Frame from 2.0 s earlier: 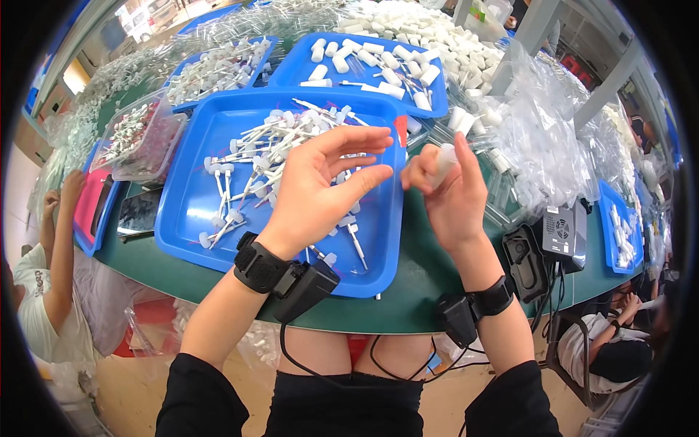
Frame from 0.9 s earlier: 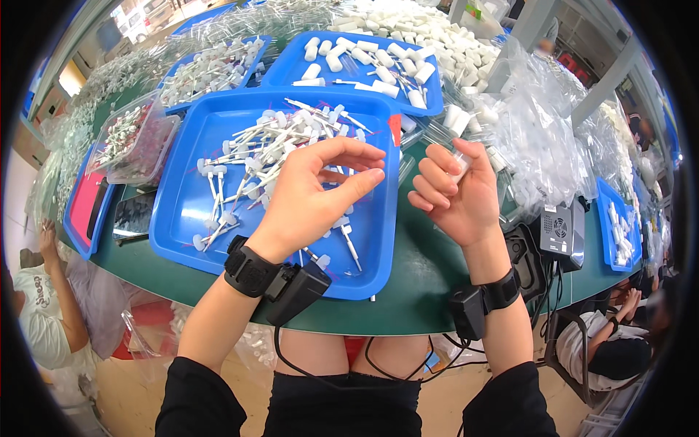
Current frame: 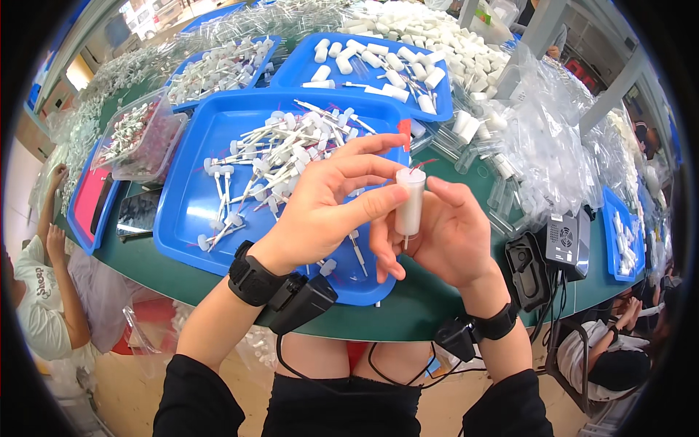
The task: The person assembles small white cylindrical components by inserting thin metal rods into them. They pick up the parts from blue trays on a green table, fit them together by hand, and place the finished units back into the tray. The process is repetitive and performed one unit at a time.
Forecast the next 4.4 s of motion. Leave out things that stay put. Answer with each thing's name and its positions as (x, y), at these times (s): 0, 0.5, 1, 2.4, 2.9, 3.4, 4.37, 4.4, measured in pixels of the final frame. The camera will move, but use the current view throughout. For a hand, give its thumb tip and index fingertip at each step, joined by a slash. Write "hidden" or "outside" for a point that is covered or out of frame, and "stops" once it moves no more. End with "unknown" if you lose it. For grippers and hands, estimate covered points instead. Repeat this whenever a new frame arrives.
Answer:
left hand: (394, 193)/(410, 176) (399, 206)/(409, 183) (403, 207)/(414, 175) (252, 320)/(230, 309) (255, 337)/(250, 327) (341, 241)/(337, 224) (330, 214)/(330, 194) (333, 211)/(332, 191)
right hand: (445, 160)/(382, 224) (431, 158)/(396, 226) (430, 159)/(388, 217) (536, 130)/(437, 110) (541, 132)/(443, 110) (461, 189)/(472, 175) (471, 127)/(487, 131) (474, 126)/(490, 129)

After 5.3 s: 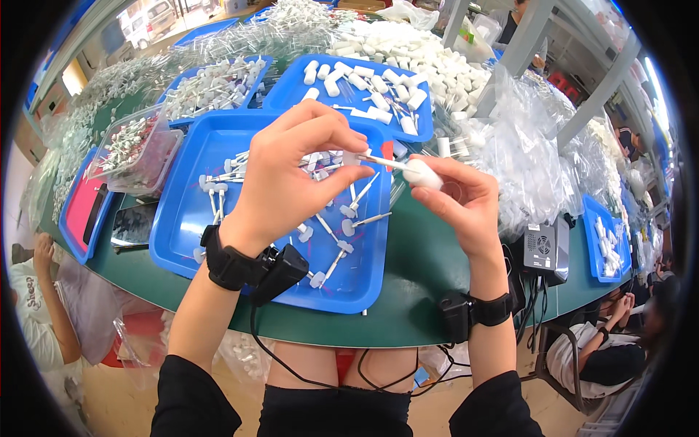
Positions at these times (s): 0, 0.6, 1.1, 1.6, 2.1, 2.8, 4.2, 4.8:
white cylindrical housing: (423, 175) (424, 176) (413, 181) (420, 181) (413, 172) (395, 200) (368, 158) (369, 168)
thin white rod with grey cap: (374, 160) (385, 149) (382, 171) (376, 171) (363, 168) (370, 194) (346, 142) (356, 151)
left hand: (358, 166)/(361, 147) (361, 151)/(362, 139) (359, 183)/(376, 158) (354, 182)/(357, 161) (347, 181)/(350, 156) (365, 205)/(374, 177) (349, 161)/(346, 140) (348, 166)/(345, 145)
right hand: (418, 196)/(417, 161) (418, 193)/(416, 162) (409, 199)/(409, 167) (416, 195)/(423, 171) (418, 192)/(424, 164) (402, 219)/(404, 192) (638, 317)/(631, 312) (358, 191)/(364, 188)

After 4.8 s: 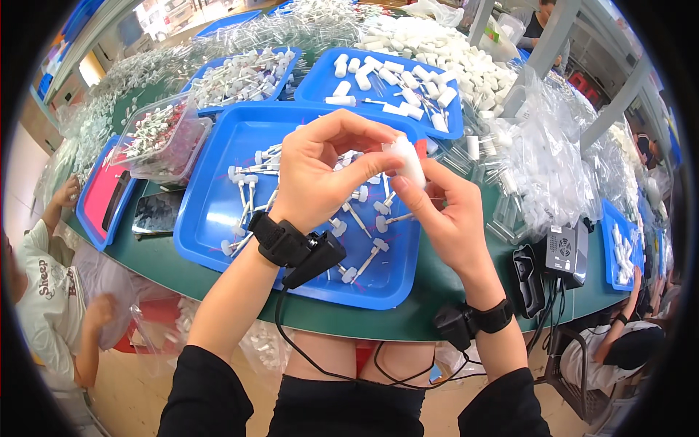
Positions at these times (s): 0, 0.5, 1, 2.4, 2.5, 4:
thin white rod with grey cap: (395, 145) (401, 153) (403, 151) (376, 146) (375, 146) (393, 167)
left hand: (387, 159)/(385, 139) (390, 171)/(391, 153) (378, 150)/(389, 141) (386, 156)/(390, 136) (386, 156)/(391, 136) (391, 182)/(393, 157)
right hand: (396, 185)/(401, 182) (397, 189)/(405, 191) (404, 188)/(409, 185) (425, 176)/(433, 150) (425, 176)/(433, 151) (414, 180)/(414, 161)

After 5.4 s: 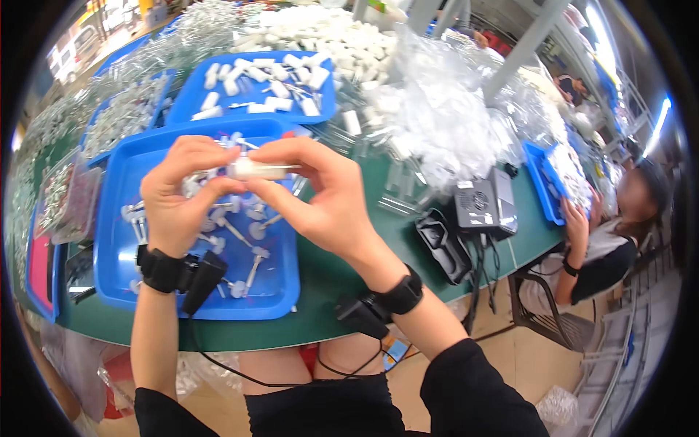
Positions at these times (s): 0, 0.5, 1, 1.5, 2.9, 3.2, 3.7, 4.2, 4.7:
white cylindrical housing: (262, 169) (277, 159) (276, 169) (281, 167) (262, 174) (273, 176) (319, 161) (334, 160) (338, 165)
thin white rod with grey cap: (236, 168) (250, 153) (250, 168) (255, 165) (237, 170) (249, 173) hidden hidden hidden
left hand: (237, 184)/(235, 157) (243, 171)/(243, 135) (245, 179)/(245, 154) (247, 176)/(249, 154) (230, 183)/(233, 162) (244, 180)/(249, 161) (243, 168)/(243, 121) (232, 163)/(245, 141) (234, 163)/(250, 151)
right hand: (262, 180)/(262, 160) (268, 168)/(272, 151) (268, 181)/(268, 154) (271, 179)/(270, 154) (259, 185)/(262, 163) (267, 185)/(270, 160) (317, 142)/(308, 175) (343, 130)/(341, 182) (344, 130)/(340, 184)

